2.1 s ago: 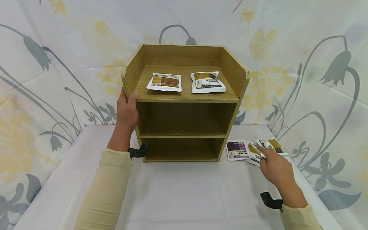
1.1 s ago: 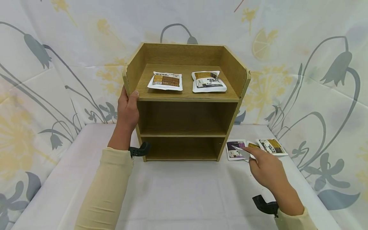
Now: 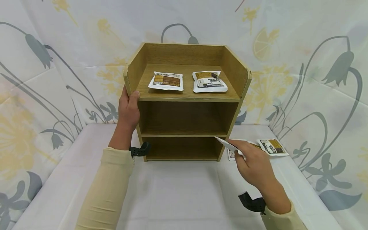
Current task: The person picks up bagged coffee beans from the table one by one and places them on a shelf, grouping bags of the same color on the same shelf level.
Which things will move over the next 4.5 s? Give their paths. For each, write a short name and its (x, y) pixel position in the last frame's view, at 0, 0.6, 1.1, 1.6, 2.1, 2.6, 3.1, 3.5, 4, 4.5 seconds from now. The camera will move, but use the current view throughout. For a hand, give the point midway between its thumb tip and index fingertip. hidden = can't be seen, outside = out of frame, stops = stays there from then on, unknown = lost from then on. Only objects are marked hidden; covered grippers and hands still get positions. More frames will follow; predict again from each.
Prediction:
purple and white coffee bag: (229, 146) (221, 139) (217, 133) (209, 132) (210, 129) (209, 122) (207, 119) stops
right hand: (234, 146) (228, 140) (225, 135) (213, 135) (206, 134) (202, 127) (201, 122) (199, 121) (199, 123) (206, 130)

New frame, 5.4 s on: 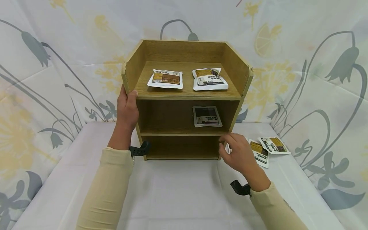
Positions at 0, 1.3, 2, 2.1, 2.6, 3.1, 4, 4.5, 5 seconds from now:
purple and white coffee bag: (240, 147) (240, 147) (240, 147) (240, 147) (238, 147) (237, 145) (236, 146) (236, 152) (234, 155)
right hand: (222, 143) (233, 151) (235, 153) (236, 153) (235, 152) (235, 149) (240, 146) (241, 149) (239, 151)

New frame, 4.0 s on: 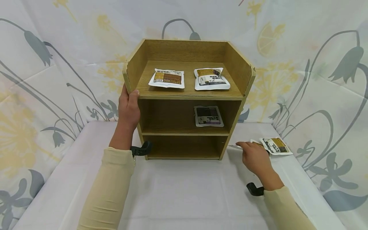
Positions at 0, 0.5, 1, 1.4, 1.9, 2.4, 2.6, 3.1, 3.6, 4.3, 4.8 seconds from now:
purple and white coffee bag: (237, 147) (237, 152) (235, 154) (226, 154) (215, 151) (205, 144) (201, 141) (190, 134) (182, 133) (177, 129) (175, 122)
right hand: (241, 146) (243, 150) (240, 151) (231, 150) (222, 148) (213, 143) (210, 140) (200, 136) (189, 135) (177, 136) (171, 128)

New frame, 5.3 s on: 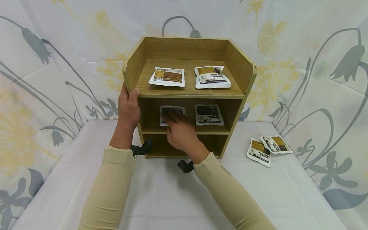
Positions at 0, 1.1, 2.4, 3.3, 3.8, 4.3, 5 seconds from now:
left hand: (138, 83) (138, 83) (138, 83) (136, 80) (139, 74) stops
right hand: (167, 121) (168, 124) (195, 140) (211, 149) (220, 153) (229, 152) (242, 151)

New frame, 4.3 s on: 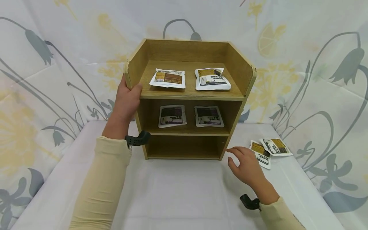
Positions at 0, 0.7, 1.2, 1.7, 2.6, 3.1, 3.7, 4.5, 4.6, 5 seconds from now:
yellow and white coffee bag: (260, 154) (260, 154) (260, 154) (258, 153) (257, 150) (256, 148) (254, 149) (244, 155) (243, 156) (238, 160)
right hand: (229, 154) (242, 153) (249, 155) (253, 155) (251, 155) (254, 151) (254, 151) (247, 154) (246, 154) (242, 157)

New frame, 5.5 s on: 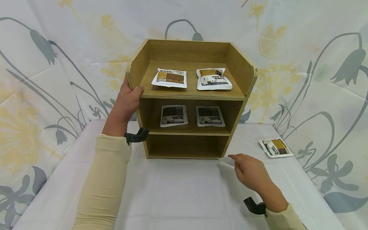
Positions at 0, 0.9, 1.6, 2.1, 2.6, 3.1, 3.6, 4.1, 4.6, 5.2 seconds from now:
yellow and white coffee bag: (229, 161) (211, 156) (204, 151) (204, 150) (204, 145) stops
right hand: (233, 159) (216, 154) (207, 152) (203, 153) (201, 151) (202, 149) (201, 149) (202, 151) (205, 154) (218, 159)

